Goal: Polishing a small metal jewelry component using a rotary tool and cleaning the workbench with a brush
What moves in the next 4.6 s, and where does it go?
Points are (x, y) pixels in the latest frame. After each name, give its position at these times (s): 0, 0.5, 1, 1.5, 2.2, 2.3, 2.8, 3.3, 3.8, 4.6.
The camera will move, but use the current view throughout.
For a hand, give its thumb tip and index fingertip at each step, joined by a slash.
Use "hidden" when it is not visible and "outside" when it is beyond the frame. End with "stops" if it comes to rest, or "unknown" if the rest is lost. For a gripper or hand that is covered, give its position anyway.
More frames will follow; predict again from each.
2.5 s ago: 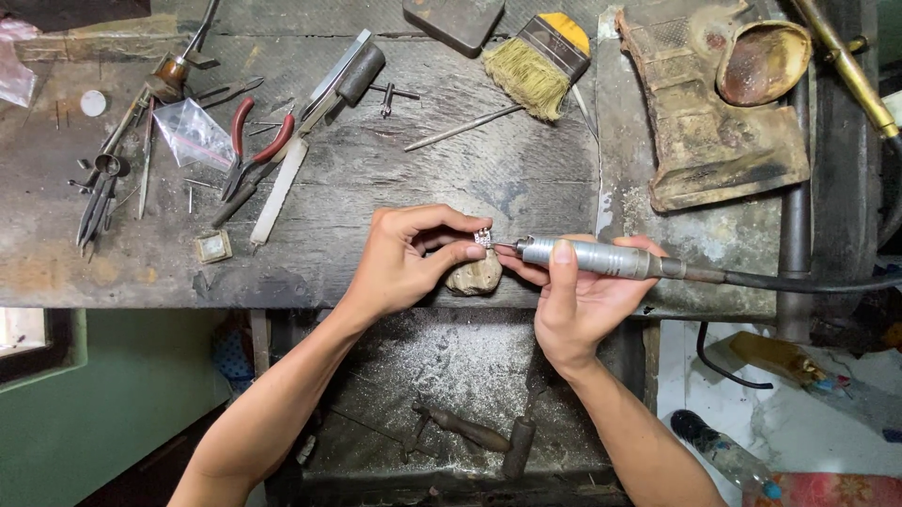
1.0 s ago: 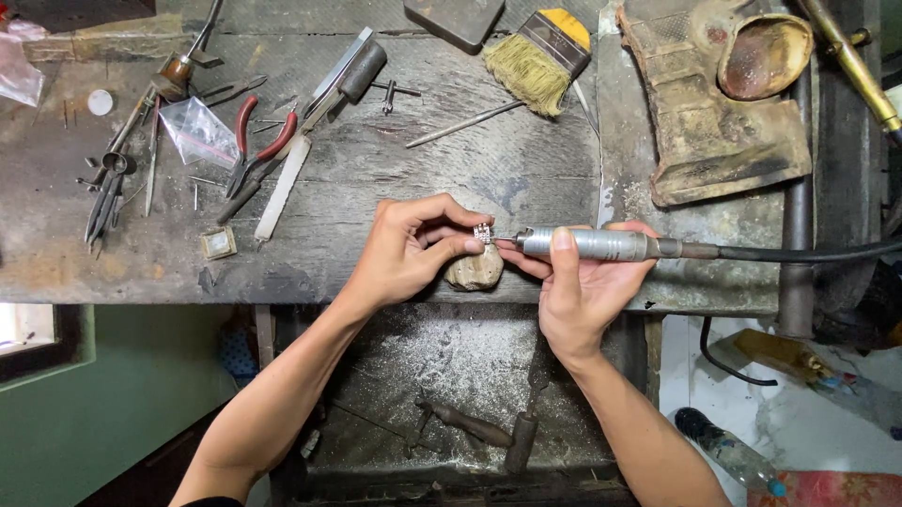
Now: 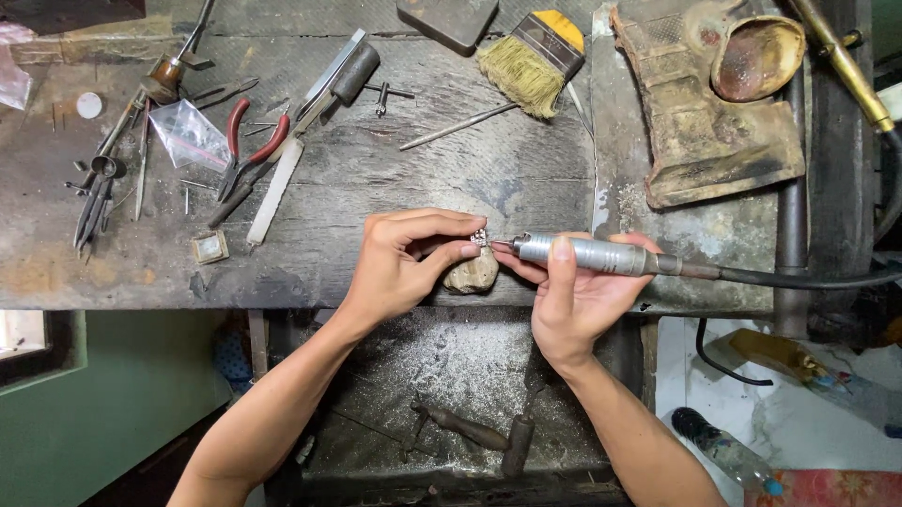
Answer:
right hand: (559, 244)/(612, 237) (556, 242)/(611, 238) (553, 245)/(607, 238) (556, 238)/(611, 235) (572, 246)/(626, 243) (579, 246)/(632, 243) (556, 242)/(609, 238) (551, 243)/(607, 241) (552, 242)/(609, 237) (562, 245)/(613, 238)

